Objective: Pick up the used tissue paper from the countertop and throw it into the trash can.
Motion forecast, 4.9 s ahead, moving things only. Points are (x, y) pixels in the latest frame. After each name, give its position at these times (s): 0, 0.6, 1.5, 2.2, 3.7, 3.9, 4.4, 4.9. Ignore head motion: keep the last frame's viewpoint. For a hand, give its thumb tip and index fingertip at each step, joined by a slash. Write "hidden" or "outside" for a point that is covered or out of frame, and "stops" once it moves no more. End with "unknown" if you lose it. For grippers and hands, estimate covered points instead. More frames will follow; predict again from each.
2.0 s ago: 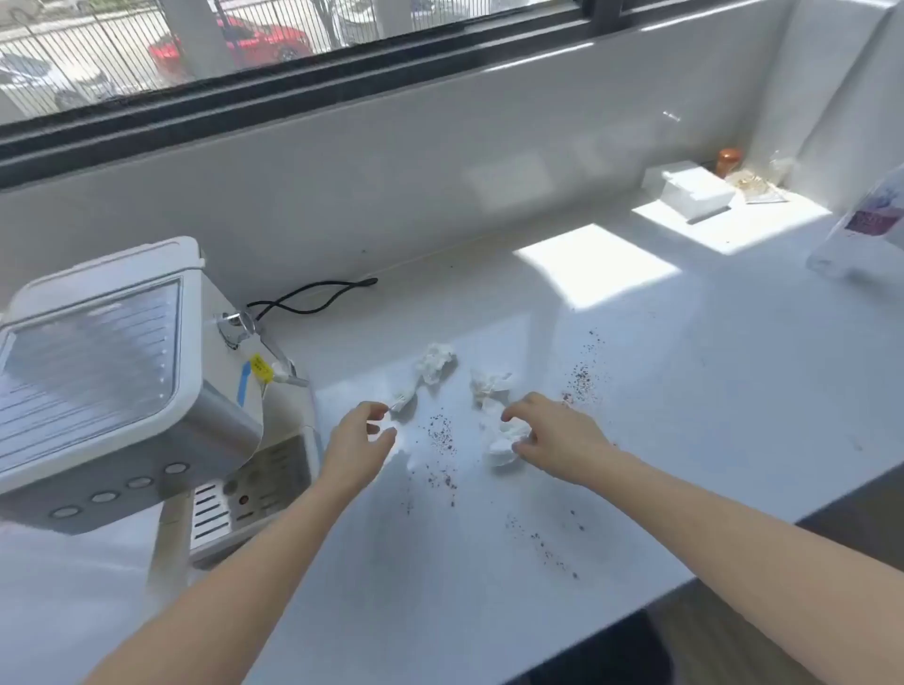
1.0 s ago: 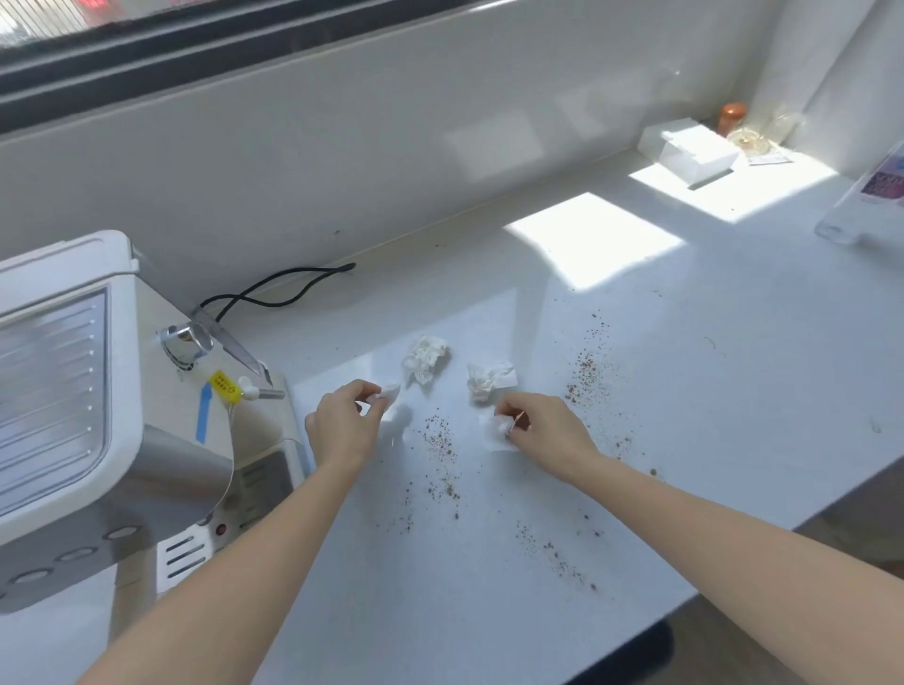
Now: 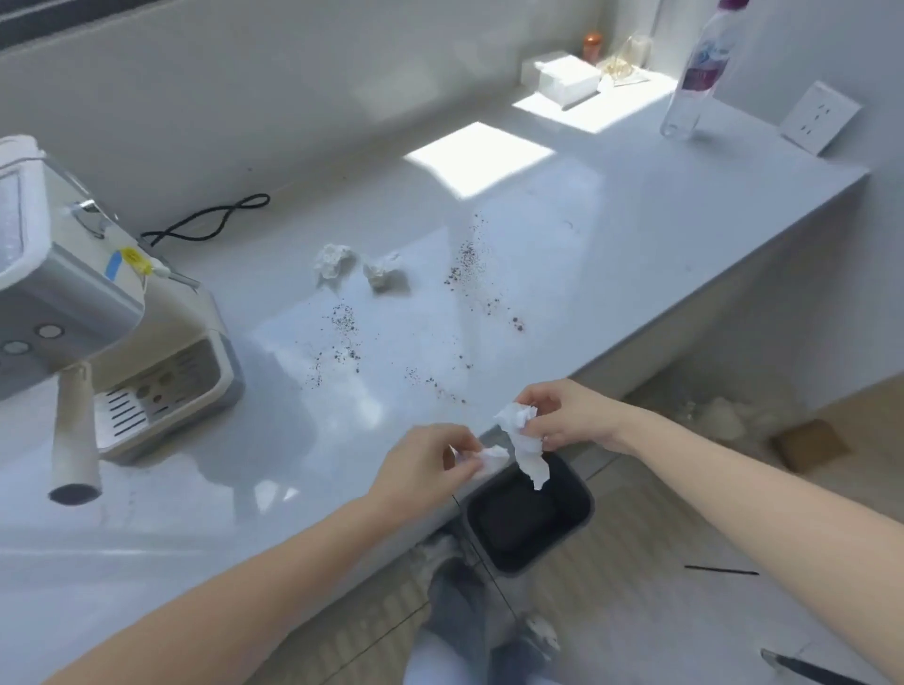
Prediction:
small crumpled used tissue: (490, 459) (508, 508) hidden hidden hidden hidden hidden hidden
crumpled used tissue: (524, 441) (553, 492) (507, 494) (507, 494) (507, 494) (507, 494) hidden hidden
crumpled used tissue ball: (333, 263) (333, 263) (333, 263) (333, 263) (441, 297) (520, 348) (559, 475) (538, 507)
crumpled used tissue wad: (381, 271) (381, 271) (381, 271) (381, 271) (467, 273) (539, 318) (584, 449) (542, 477)
left hand: (479, 459)/(479, 460) (503, 510)/(501, 510) (469, 381)/(473, 368) (328, 263)/(327, 246) (432, 285)/(433, 284) (509, 333)/(513, 334) (562, 454)/(566, 459) (530, 498)/(539, 486)
right hand: (526, 430)/(513, 425) (566, 498)/(556, 484) (499, 422)/(492, 432) (397, 275)/(386, 257) (473, 282)/(481, 291) (544, 326)/(551, 336) (596, 461)/(597, 467) (553, 497)/(557, 486)

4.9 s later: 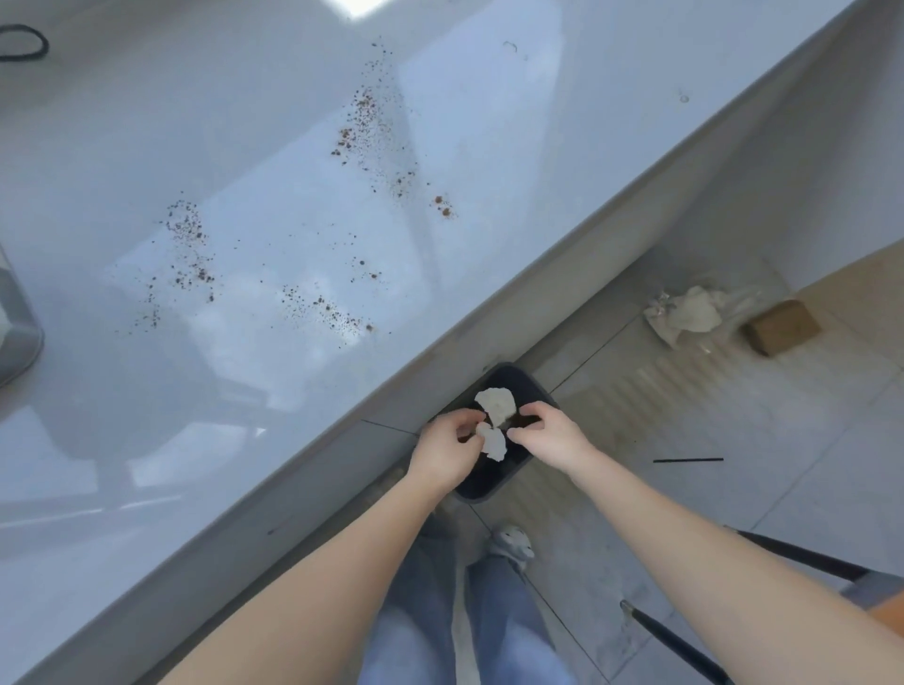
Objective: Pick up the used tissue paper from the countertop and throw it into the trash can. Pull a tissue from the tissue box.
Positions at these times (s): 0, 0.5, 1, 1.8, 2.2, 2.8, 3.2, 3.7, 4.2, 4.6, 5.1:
left hand: (479, 435)/(490, 418) (506, 420)/(490, 366) (448, 369)/(386, 250) unknown
right hand: (509, 429)/(514, 413) (508, 384)/(497, 365) (420, 294)/(403, 200) unknown

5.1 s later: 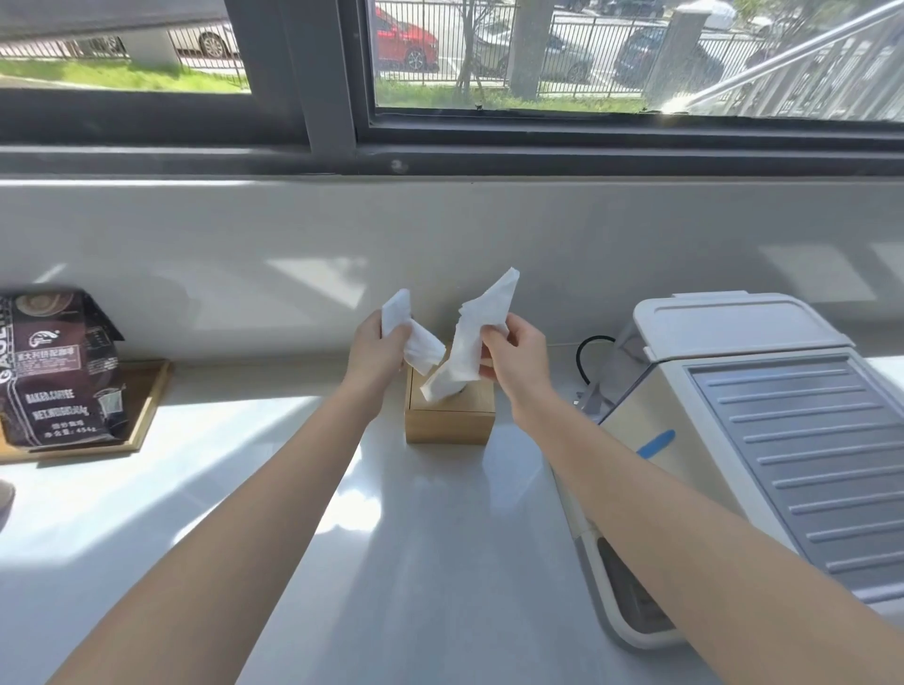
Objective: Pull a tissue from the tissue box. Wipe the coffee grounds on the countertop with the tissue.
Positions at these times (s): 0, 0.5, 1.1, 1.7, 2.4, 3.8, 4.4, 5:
fresh white tissue sheet: (466, 336) (469, 351) (460, 385) (474, 527) outside outside (809, 526) outside
left hand: (404, 325)/(414, 319) (448, 358)/(469, 360) (455, 417)/(458, 402) (465, 555)/(484, 543) outside (871, 674)/(834, 610) (842, 681)/(802, 615) (835, 680)/(796, 617)
right hand: (491, 340)/(481, 344) (478, 343)/(465, 335) (467, 322)/(468, 334) (508, 530)/(474, 504) outside outside (832, 531)/(821, 531) outside

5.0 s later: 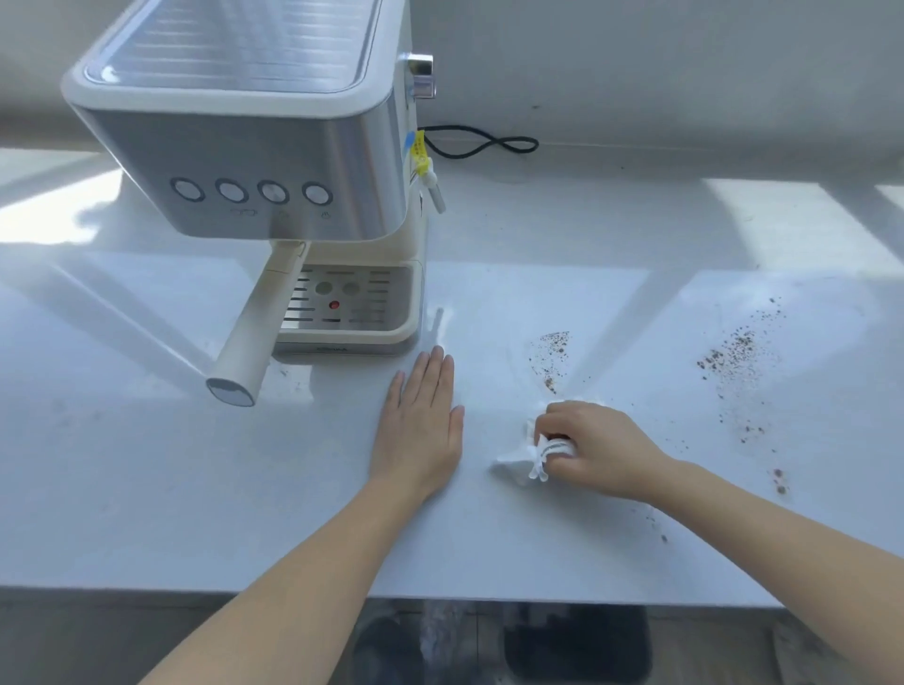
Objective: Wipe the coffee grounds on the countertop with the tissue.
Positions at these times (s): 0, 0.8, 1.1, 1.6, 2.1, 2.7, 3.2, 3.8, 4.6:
fresh white tissue sheet: (533, 455) (543, 454) (592, 492) (552, 420) (658, 514) (601, 340) (630, 467) (729, 282) (653, 389)
left hand: (453, 401)/(441, 350) (452, 400)/(444, 351) (451, 401)/(443, 351) (531, 396)/(531, 353) (585, 396)/(585, 353) (581, 384)/(572, 335) (582, 393)/(573, 345) stops
right hand: (555, 452)/(556, 455) (556, 450)/(562, 452) (598, 489)/(610, 494) (569, 417)/(571, 429) (682, 527)/(676, 534) (627, 339)/(617, 350) (645, 468)/(644, 476) (764, 287)/(746, 277) (670, 402)/(667, 410)

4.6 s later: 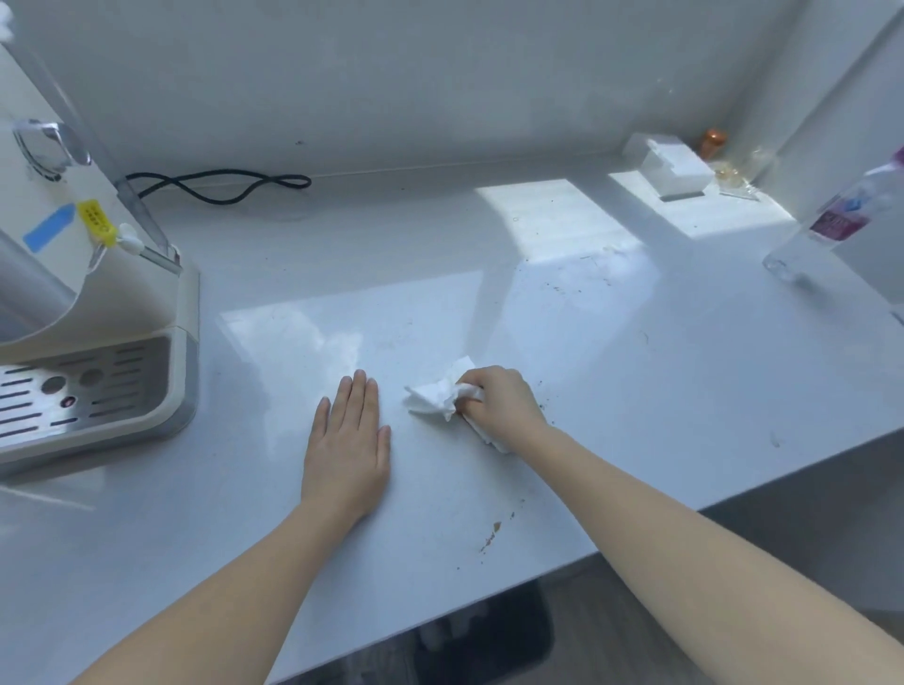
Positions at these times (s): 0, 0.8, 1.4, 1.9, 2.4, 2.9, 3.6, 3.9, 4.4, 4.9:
fresh white tissue sheet: (445, 395) (405, 392) (477, 378) (513, 372) (492, 469) (546, 373) (438, 417) (432, 380) (515, 341) (505, 442)
right hand: (462, 403)/(460, 412) (438, 387)/(423, 386) (490, 378)/(473, 378) (531, 375)/(528, 387) (510, 477)/(498, 489) (554, 370)/(549, 376) (459, 423)/(451, 428) (450, 386)/(448, 399) (535, 340)/(534, 345) (526, 450)/(544, 466)

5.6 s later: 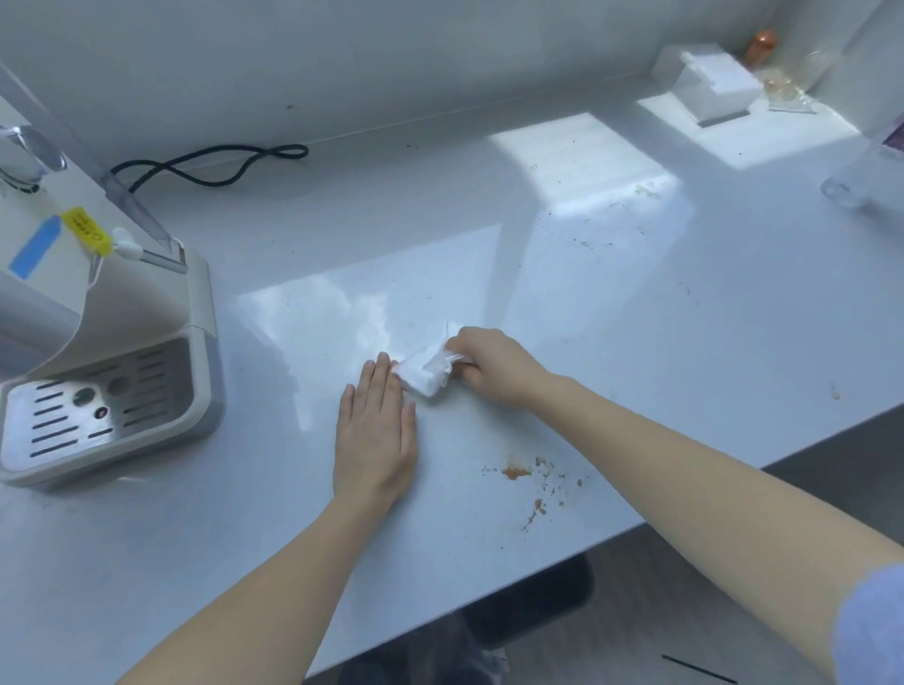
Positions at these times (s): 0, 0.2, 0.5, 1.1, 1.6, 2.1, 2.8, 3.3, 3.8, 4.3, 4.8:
fresh white tissue sheet: (429, 366) (443, 435) (463, 507) (521, 423) (501, 462) (481, 446) (456, 450) (477, 536) (478, 549) (506, 558) (491, 370)
left hand: (401, 401)/(393, 359) (398, 401)/(390, 358) (401, 401)/(390, 359) (404, 401)/(390, 359) (428, 444)/(431, 410) (421, 476)/(409, 432) (418, 501)/(397, 463) (451, 568)/(402, 545) (437, 563)/(398, 543) (450, 566)/(403, 544) (468, 554)/(405, 549)
right hand: (456, 364)/(453, 362) (468, 432)/(464, 438) (492, 501)/(491, 504) (534, 425)/(567, 439) (523, 458)/(532, 469) (506, 441)/(513, 444) (485, 433)/(481, 435) (498, 511)/(493, 519) (485, 530)/(488, 524) (513, 529)/(512, 530) (507, 354)/(525, 364)

